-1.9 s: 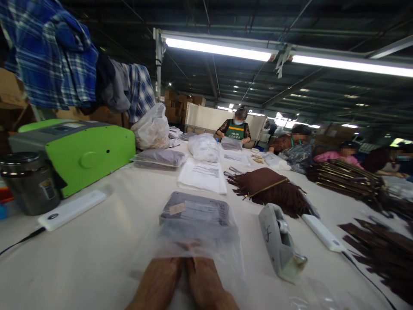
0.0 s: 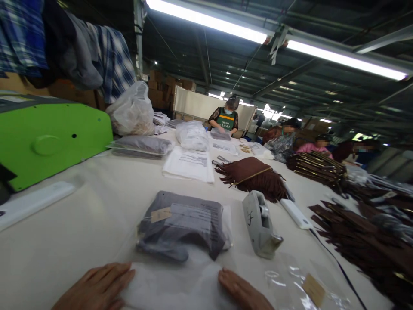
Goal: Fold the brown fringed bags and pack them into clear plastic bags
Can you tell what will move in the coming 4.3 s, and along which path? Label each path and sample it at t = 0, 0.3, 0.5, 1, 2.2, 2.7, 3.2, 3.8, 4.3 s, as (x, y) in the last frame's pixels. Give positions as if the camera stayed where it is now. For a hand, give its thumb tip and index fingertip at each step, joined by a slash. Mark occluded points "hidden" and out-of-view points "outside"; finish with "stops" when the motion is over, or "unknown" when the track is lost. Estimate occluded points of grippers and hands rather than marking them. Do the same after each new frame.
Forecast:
clear plastic bag: (181, 250) (182, 251) (179, 251) (186, 230) (178, 229) stops
right hand: outside/(219, 281) (237, 299)/(227, 284) outside/(227, 295) unknown

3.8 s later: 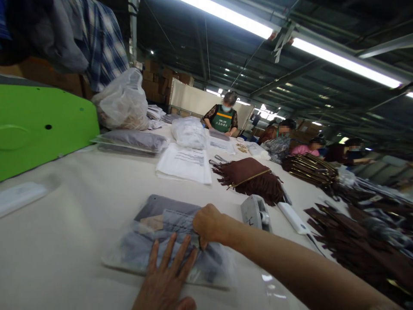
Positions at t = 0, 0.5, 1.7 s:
clear plastic bag: (171, 241) (170, 239) (162, 238)
folded brown fringed bag with tag: (173, 236) (173, 237) (152, 239)
left hand: (183, 293)/(196, 252) (185, 284)/(198, 251) (186, 266)/(195, 253)
right hand: (202, 247)/(204, 238) (265, 210)/(265, 213) (173, 255)/(166, 227)

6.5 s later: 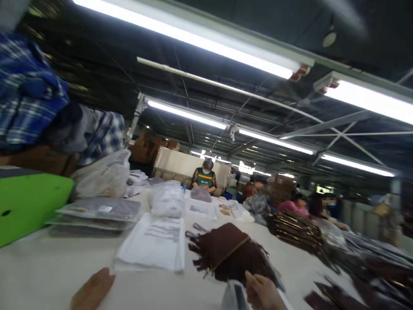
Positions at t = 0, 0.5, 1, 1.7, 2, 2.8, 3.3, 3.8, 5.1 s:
brown fringed bag: (219, 244) (217, 233) (211, 226) outside outside outside outside outside (131, 306)

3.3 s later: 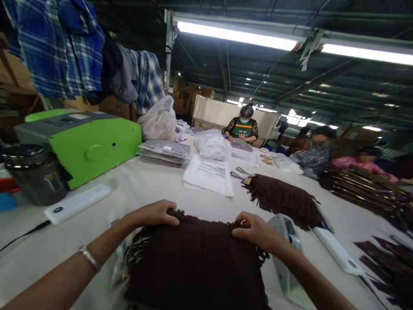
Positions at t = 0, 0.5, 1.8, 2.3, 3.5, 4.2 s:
brown fringed bag: (197, 263) (201, 258) (211, 215) (202, 249) (205, 243) (188, 243)
left hand: (177, 224)/(174, 220) outside/(196, 252) (163, 209)/(171, 206) (128, 257)/(147, 250) (137, 240)/(137, 242) (140, 244)/(146, 230)
right hand: (236, 233)/(237, 227) (214, 294)/(217, 250) (249, 223)/(241, 221) (226, 272)/(218, 248) (172, 265)/(169, 236) (179, 204)/(180, 196)

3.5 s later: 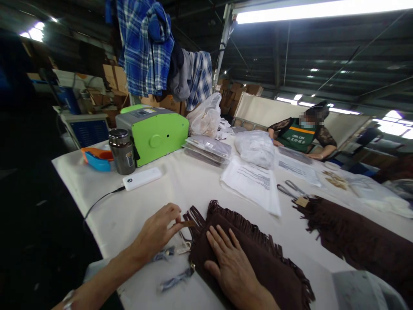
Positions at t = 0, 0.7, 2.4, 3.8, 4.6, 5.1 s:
brown fringed bag: (248, 263) (228, 251) (224, 216) (212, 242) (253, 278) (244, 274)
left hand: (180, 226)/(179, 227) (180, 230)/(186, 219) (170, 216)/(175, 217) (182, 205)/(190, 209) (235, 256)/(229, 225) (279, 304)/(278, 264)
right hand: (206, 265)/(206, 234) (218, 204)/(219, 196) (252, 178)/(257, 170) unknown

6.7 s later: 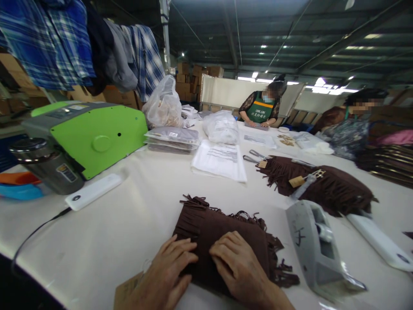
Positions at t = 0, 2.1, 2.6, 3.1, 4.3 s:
brown fringed bag: (223, 245) hidden (214, 230) (209, 234) (213, 239)

